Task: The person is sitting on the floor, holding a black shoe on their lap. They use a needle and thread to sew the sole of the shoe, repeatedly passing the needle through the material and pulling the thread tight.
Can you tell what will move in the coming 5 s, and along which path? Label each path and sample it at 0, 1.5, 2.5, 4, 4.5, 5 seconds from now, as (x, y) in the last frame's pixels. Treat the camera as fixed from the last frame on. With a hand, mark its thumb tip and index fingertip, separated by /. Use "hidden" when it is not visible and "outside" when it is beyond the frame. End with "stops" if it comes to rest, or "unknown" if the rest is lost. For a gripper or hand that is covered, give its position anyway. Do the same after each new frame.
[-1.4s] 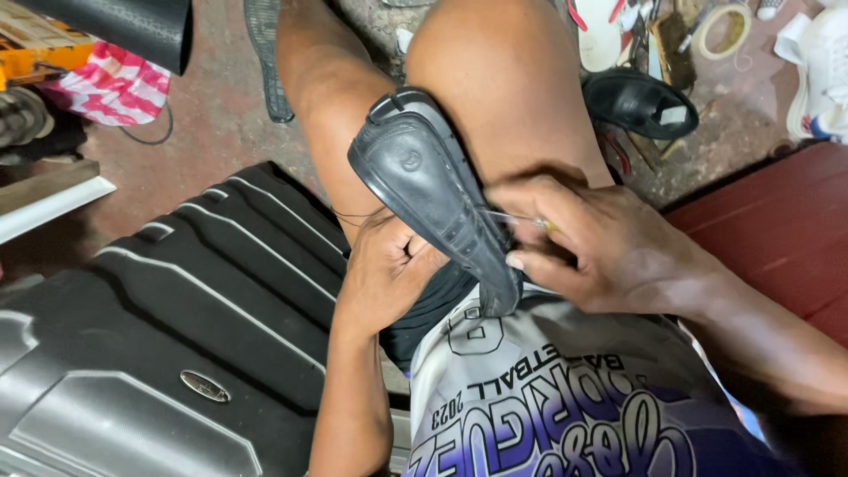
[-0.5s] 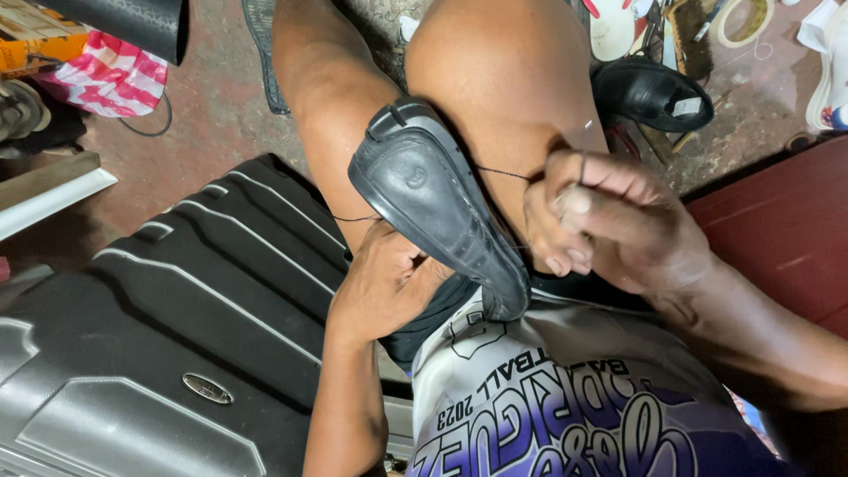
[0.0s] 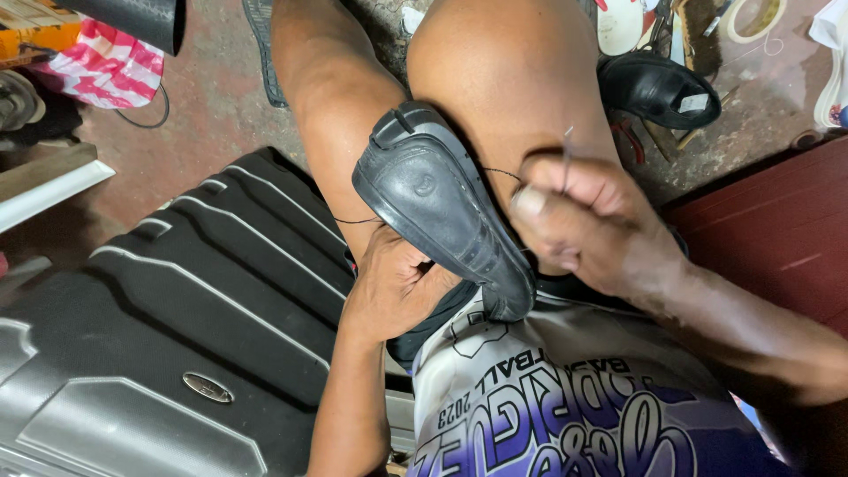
black leather shoe: (444, 209) (411, 228) (425, 208) (448, 212) (444, 207) (437, 204)
wooden-handled stitching awl: (564, 183) (482, 290) (495, 247) (553, 233) (518, 241) (523, 234)
black sewing thread: (504, 174) (561, 220) (561, 220) (550, 157) (559, 159) (544, 156)
left hand: (479, 262)/(474, 250) (424, 295)/(433, 258) (484, 278)/(461, 242) (413, 240)/(426, 223) (457, 249)/(464, 236) (447, 252)/(448, 235)
right hand: (528, 206)/(551, 235) (509, 304)/(477, 278) (507, 247)/(495, 243) (529, 242)/(520, 231) (528, 246)/(522, 236) (527, 240)/(585, 221)

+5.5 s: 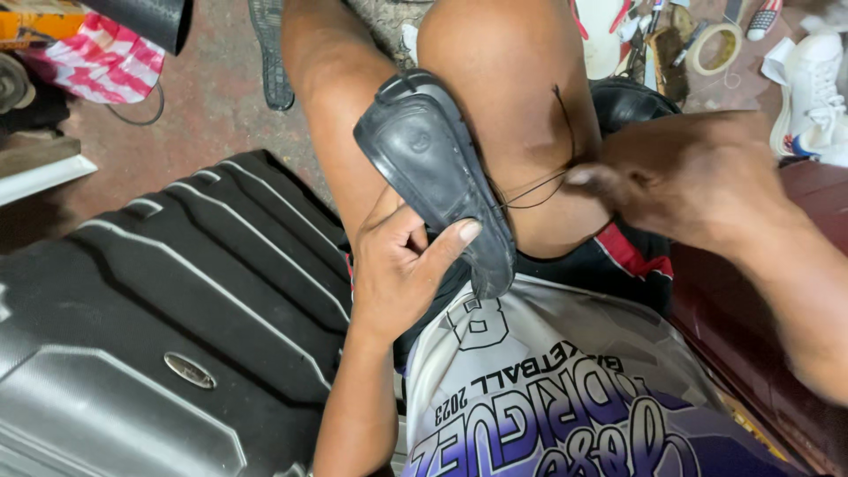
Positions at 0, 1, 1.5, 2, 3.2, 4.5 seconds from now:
black leather shoe: (440, 179) (440, 184) (432, 182) (434, 175) (446, 164) (464, 177)
wooden-handled stitching awl: (599, 175) (527, 237) (540, 244) (576, 225) hidden (564, 213)
black sewing thread: (541, 189) (559, 144) (541, 153) (556, 226) (549, 103) (396, 230)
left hand: (478, 225)/(454, 211) (424, 253)/(407, 204) (420, 238)/(410, 187) (474, 240)/(492, 194) (528, 254)/(492, 167) (270, 223)/(278, 275)
right hand: (568, 188)/(610, 184) (510, 237)/(513, 225) (527, 239)/(510, 221) (569, 264)/(568, 266) (726, 111)/(728, 87) (497, 239)/(527, 163)

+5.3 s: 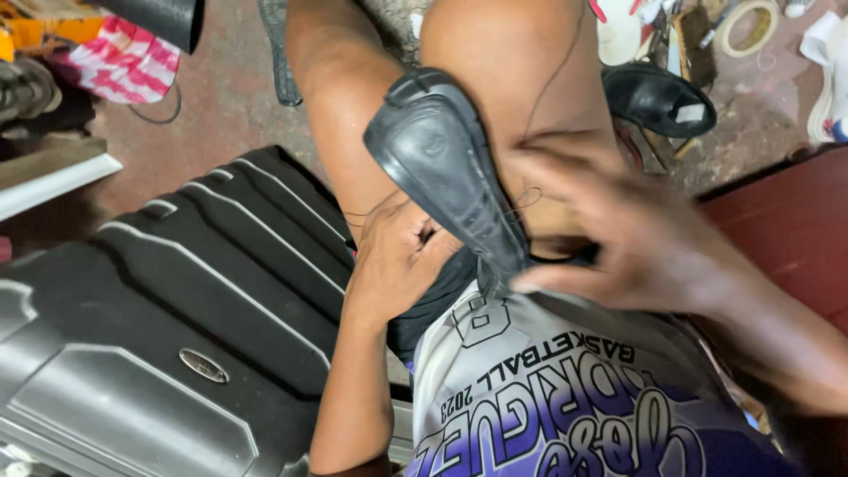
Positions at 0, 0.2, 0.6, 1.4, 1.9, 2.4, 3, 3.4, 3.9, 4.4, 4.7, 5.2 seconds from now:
black leather shoe: (450, 176) (449, 179) (446, 182) (452, 186) (451, 176) (427, 211) (424, 209) (429, 204) (446, 190) (443, 186) (450, 188) (461, 194)
wooden-handled stitching awl: (560, 213) (561, 214) (646, 167) (574, 171) (585, 185) (576, 217) (496, 261) (504, 237) (520, 216) (539, 209) (550, 205) (559, 202)
black sewing thread: (527, 199) (526, 212) (564, 203) (560, 109) (549, 119) (526, 117) (526, 117) (526, 117) (526, 117) (526, 117) (367, 210) (521, 112)
left hand: (465, 229)/(454, 211) (446, 212)/(445, 207) (437, 229)/(445, 215) (477, 229)/(446, 242) (496, 243)/(471, 221) (404, 257)/(422, 219) (420, 261)/(435, 227) (452, 244)/(449, 231) (482, 244)/(461, 218) (484, 232)/(467, 214) (309, 209)/(323, 226) (444, 242)/(434, 236)
right hand: (519, 287)/(517, 153) (541, 258)/(553, 219) (625, 168)/(610, 193) (549, 189)/(561, 216) (591, 165)/(569, 194) (574, 228)/(566, 207) (514, 269)/(483, 248) (536, 251)/(504, 225) (543, 218)/(518, 207) (502, 212)/(500, 203) (529, 219)/(522, 207) (534, 212)/(524, 207)

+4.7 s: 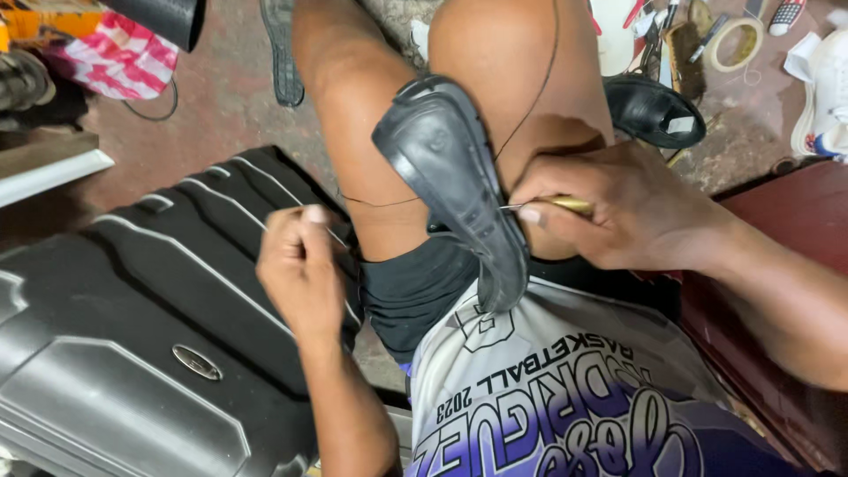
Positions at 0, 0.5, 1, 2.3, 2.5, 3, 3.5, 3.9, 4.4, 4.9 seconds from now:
black leather shoe: (457, 186) (468, 191) (459, 189) (455, 183) (465, 181) (462, 181) (427, 204) (424, 205) (432, 209) (429, 201)
wooden-handled stitching awl: (556, 204) (565, 201) (551, 209) (603, 157) (609, 188) (598, 224) (497, 256) (531, 262) (541, 286) (579, 269)
black sewing thread: (378, 203) (536, 106) (541, 97) (538, 175) (546, 179) (565, 108) (518, 125) (519, 124) (502, 290) (533, 268)
left hand: (315, 204)/(328, 222) (451, 239)/(440, 233) (436, 210)/(444, 205) (466, 222)/(456, 208) (477, 229)/(427, 197) (477, 227)/(470, 212) (358, 246)/(350, 204) (353, 251)/(347, 211) (343, 250)/(340, 213) (471, 280)/(459, 209)
right hand: (535, 218)/(528, 205) (540, 211)/(530, 205) (530, 214)/(524, 205) (597, 178)/(679, 173) (585, 200)/(634, 192) (539, 241)/(532, 212) (492, 245)/(484, 223) (523, 284)/(511, 277) (531, 313)/(534, 327) (565, 304)/(573, 312)

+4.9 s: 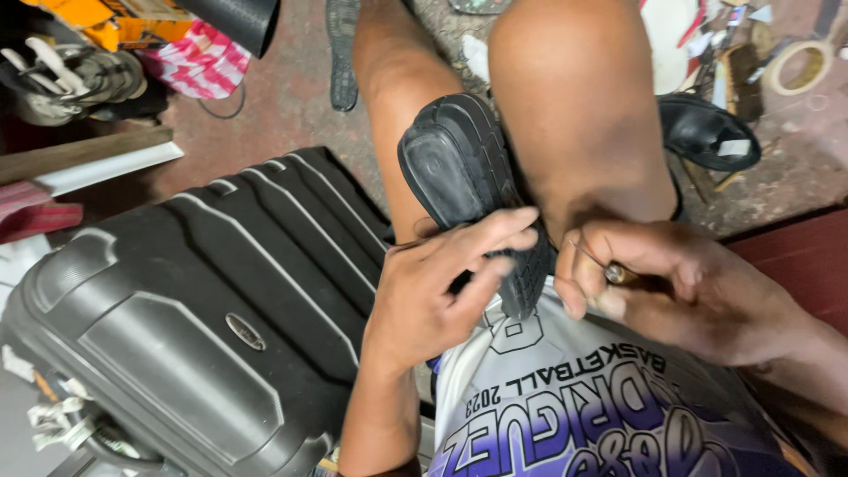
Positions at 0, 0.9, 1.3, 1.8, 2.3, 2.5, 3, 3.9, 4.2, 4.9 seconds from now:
black leather shoe: (474, 196) (489, 186) (486, 189) (498, 200) (494, 192) (493, 186) (497, 191) (502, 192) (498, 193) (493, 188)
wooden-handled stitching awl: (617, 274) (568, 249) (550, 240) (584, 225) (576, 219) (581, 216) (618, 202) (708, 168) (615, 176) (663, 198)
black sewing thread: (578, 258) (597, 128) (596, 126) (567, 203) (426, 228) (428, 211) (602, 134) (620, 203) (627, 119) (605, 199)
left hand: (508, 276)/(502, 206) (564, 257)/(528, 118) (535, 250)/(522, 156) (491, 225)/(490, 215) (332, 206)/(324, 251) (399, 210)/(390, 198) (506, 227)/(501, 208) (510, 226)/(497, 219) (500, 228)/(466, 241) (508, 235)/(506, 216)
right hand: (600, 307)/(608, 316) (730, 119)/(739, 98) (572, 239)/(557, 194) (519, 255)/(542, 172) (519, 245)/(547, 162) (521, 253)/(548, 156) (546, 281)/(572, 162) (694, 162)/(676, 193) (593, 194)/(609, 218) (666, 181)/(626, 178)

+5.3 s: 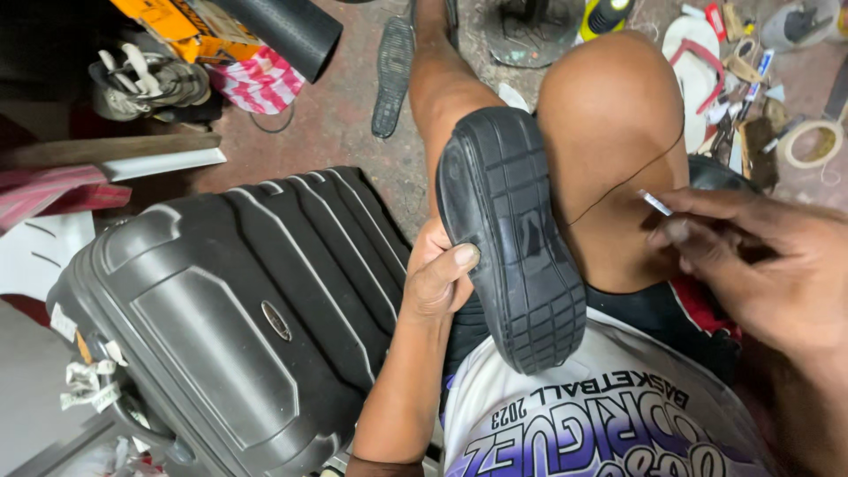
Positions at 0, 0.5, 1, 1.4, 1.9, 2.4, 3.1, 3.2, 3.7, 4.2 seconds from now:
black leather shoe: (511, 238) (508, 248) (505, 236) (502, 225) (523, 217) (530, 220) (526, 219) (532, 214) (547, 219) (543, 216)
wooden-handled stitching awl: (676, 216) (657, 254) (538, 272) (543, 260) (597, 235) (591, 238) (597, 223) (598, 221) (631, 228) (628, 224)
black sewing thread: (625, 179) (625, 179) (625, 179) (625, 179) (625, 179) (625, 179) (625, 179) (625, 179) (460, 229) (492, 231)
left hand: (465, 253)/(496, 214) (457, 260)/(493, 211) (474, 260)/(502, 225) (489, 258)/(504, 240) (503, 242)/(528, 223) (545, 248)/(548, 229) (540, 241)/(536, 223) (533, 238)/(532, 223) (391, 220)/(385, 201) (456, 222)/(468, 223)
right hand: (678, 223)/(669, 194) (639, 251)/(626, 225) (562, 290)/(536, 260) (578, 280)/(543, 250) (608, 242)/(580, 224) (603, 241)/(580, 234) (564, 229)/(571, 220) (580, 233)/(576, 219) (601, 238)/(603, 227) (601, 233)/(596, 220)

